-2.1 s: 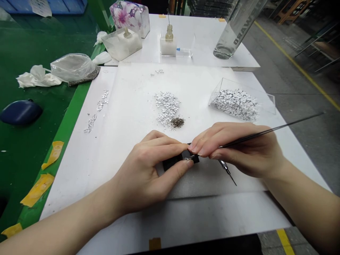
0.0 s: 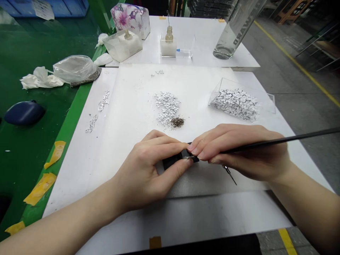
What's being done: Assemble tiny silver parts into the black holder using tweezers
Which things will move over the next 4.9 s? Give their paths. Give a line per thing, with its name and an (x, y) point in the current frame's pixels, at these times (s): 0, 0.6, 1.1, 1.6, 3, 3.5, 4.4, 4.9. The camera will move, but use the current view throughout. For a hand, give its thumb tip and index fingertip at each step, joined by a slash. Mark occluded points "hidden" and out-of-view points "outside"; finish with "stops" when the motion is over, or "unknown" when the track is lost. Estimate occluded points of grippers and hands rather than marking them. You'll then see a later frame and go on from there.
black tweezers: (266, 143) (264, 145) (265, 141) (271, 149) (225, 116) (226, 117) (252, 138) (250, 138)
left hand: (188, 160)/(199, 161) (188, 159)/(199, 161) (189, 160)/(197, 160) (188, 161)/(198, 161) (187, 160)/(199, 152) (187, 160)/(198, 154) (188, 161)/(201, 160) (188, 161)/(200, 161)
right hand: (209, 167)/(198, 163) (209, 167)/(197, 163) (210, 165)/(198, 161) (205, 167)/(196, 164) (193, 123)/(188, 122) (193, 125)/(187, 123) (211, 165)/(201, 161) (209, 163)/(200, 160)

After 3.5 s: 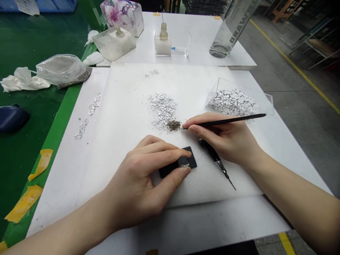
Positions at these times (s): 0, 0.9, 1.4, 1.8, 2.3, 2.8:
black tweezers: (224, 121) (254, 147) (252, 147) (252, 143) (257, 144) (259, 148)
left hand: (185, 168)/(195, 161) (186, 169)/(199, 169) (186, 170)/(198, 170) (186, 169)/(196, 168) (186, 171)/(195, 170) (186, 170)/(198, 169)
right hand: (190, 129)/(184, 128) (210, 176)/(199, 174) (208, 174)/(199, 172) (209, 170)/(199, 169) (206, 172)/(195, 173) (207, 177)/(197, 179)

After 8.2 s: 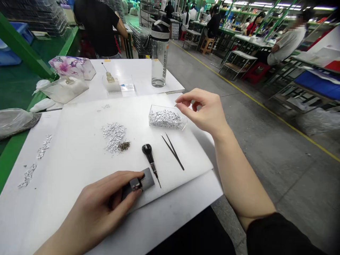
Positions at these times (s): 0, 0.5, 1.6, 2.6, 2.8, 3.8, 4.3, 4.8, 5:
black tweezers: (173, 152) (173, 152) (173, 152) (173, 152) (173, 152) (173, 152) (175, 136) (151, 135) (151, 138)
black holder block: (137, 183) (138, 186) (137, 188) (138, 186) (137, 182) (137, 188) (136, 189) (131, 189) (131, 188)
tiny silver part: hidden hidden hidden (129, 168) (130, 177) (138, 189) (139, 190) (136, 191) (136, 191)
left hand: (137, 192)/(143, 176) (135, 192)/(146, 179) (135, 193)/(145, 181) (137, 192)/(144, 179) (136, 187)/(142, 174) (137, 192)/(146, 184) (138, 192)/(144, 178) (136, 192)/(141, 182) (136, 191)/(142, 181)
right hand: (178, 105)/(175, 106) (134, 134)/(132, 137) (119, 125)/(113, 129) (131, 166)/(127, 164) (136, 177)/(127, 176) (151, 162)/(149, 159) (162, 131)/(148, 131) (133, 142)/(133, 142) (134, 148)/(131, 145)

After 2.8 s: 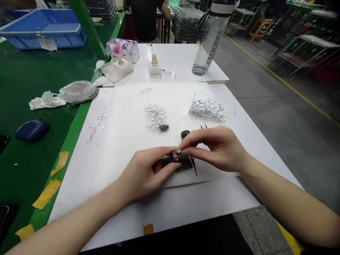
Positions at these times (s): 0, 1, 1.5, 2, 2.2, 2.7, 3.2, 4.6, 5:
black tweezers: (207, 130) (207, 130) (235, 120) (198, 116) (195, 119) (195, 121) (195, 116) (194, 112) (204, 104)
black holder block: (176, 160) (178, 165) (177, 166) (174, 164) (174, 164) (175, 162) (171, 155) (172, 156) (172, 159)
tiny silver part: (178, 152) (179, 166) (180, 167) (179, 167) (179, 167) (178, 168) (173, 160) (175, 161) (174, 164)
left hand: (175, 164)/(182, 154) (178, 169)/(187, 164) (179, 169)/(186, 159) (179, 168)/(185, 160) (178, 167)/(186, 160) (175, 169)/(186, 155) (168, 161)/(178, 150) (171, 162)/(181, 151) (169, 165)/(182, 155)
right hand: (183, 154)/(178, 150) (198, 144)/(194, 141) (218, 114)/(198, 113) (178, 122)/(176, 123) (175, 129)/(172, 125) (178, 128)/(170, 124) (177, 127)/(176, 125) (177, 124)/(176, 122) (186, 114)/(187, 114)

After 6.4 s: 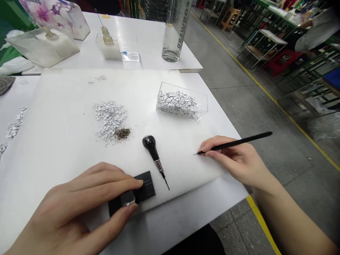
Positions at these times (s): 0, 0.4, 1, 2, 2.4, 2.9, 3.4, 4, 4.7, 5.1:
black tweezers: (234, 143) (183, 154) (179, 178) (178, 179) (184, 180) (177, 178) (176, 178) (184, 188) (184, 184) (176, 155)
black holder block: (131, 195) (125, 202) (123, 207) (120, 208) (119, 208) (121, 208) (120, 208) (120, 209) (123, 207) (121, 211)
tiny silver part: (130, 203) (130, 206) (131, 208) (130, 209) (132, 208) (129, 210) (130, 209) (129, 209) (132, 208) (131, 213)
left hand: (129, 196)/(141, 187) (133, 206)/(146, 194) (133, 208)/(145, 202) (132, 210)/(146, 207) (133, 209)/(145, 209) (135, 210)/(148, 208) (133, 211)/(147, 209) (133, 212)/(145, 210) (136, 209)/(146, 208) (133, 214)/(143, 200)
right hand: (206, 153)/(203, 152) (150, 214)/(138, 211) (150, 210)/(134, 217) (154, 213)/(135, 217) (158, 210)/(138, 218) (154, 205)/(137, 212) (152, 206)/(135, 213) (157, 214)/(139, 224) (155, 210)/(138, 218) (159, 173)/(153, 166)

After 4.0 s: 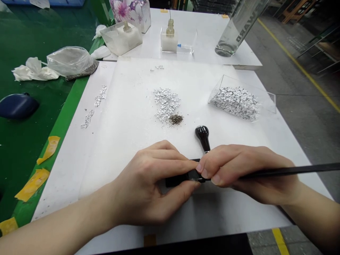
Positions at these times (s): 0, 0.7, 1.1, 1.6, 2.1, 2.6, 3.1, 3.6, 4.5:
black tweezers: (274, 172) (275, 169) (290, 134) (206, 136) (222, 137) (225, 145) (224, 143) (222, 143) (255, 148)
black holder block: (184, 176) (185, 176) (184, 178) (201, 189) (204, 194) (204, 192) (204, 193) (204, 193) (185, 171)
left hand: (196, 183)/(212, 184) (197, 182)/(210, 183) (197, 184)/(208, 175) (209, 216)/(208, 208) (214, 225)/(207, 214) (214, 223)/(206, 214) (213, 225)/(209, 214) (216, 227)/(209, 217) (193, 176)/(205, 174)
right hand: (223, 191)/(215, 191) (219, 187)/(213, 186) (246, 151)/(246, 142) (171, 149)/(165, 148) (185, 156)/(177, 155) (186, 157)/(176, 161) (185, 157)/(177, 160) (185, 157)/(175, 161) (218, 170)/(216, 165)

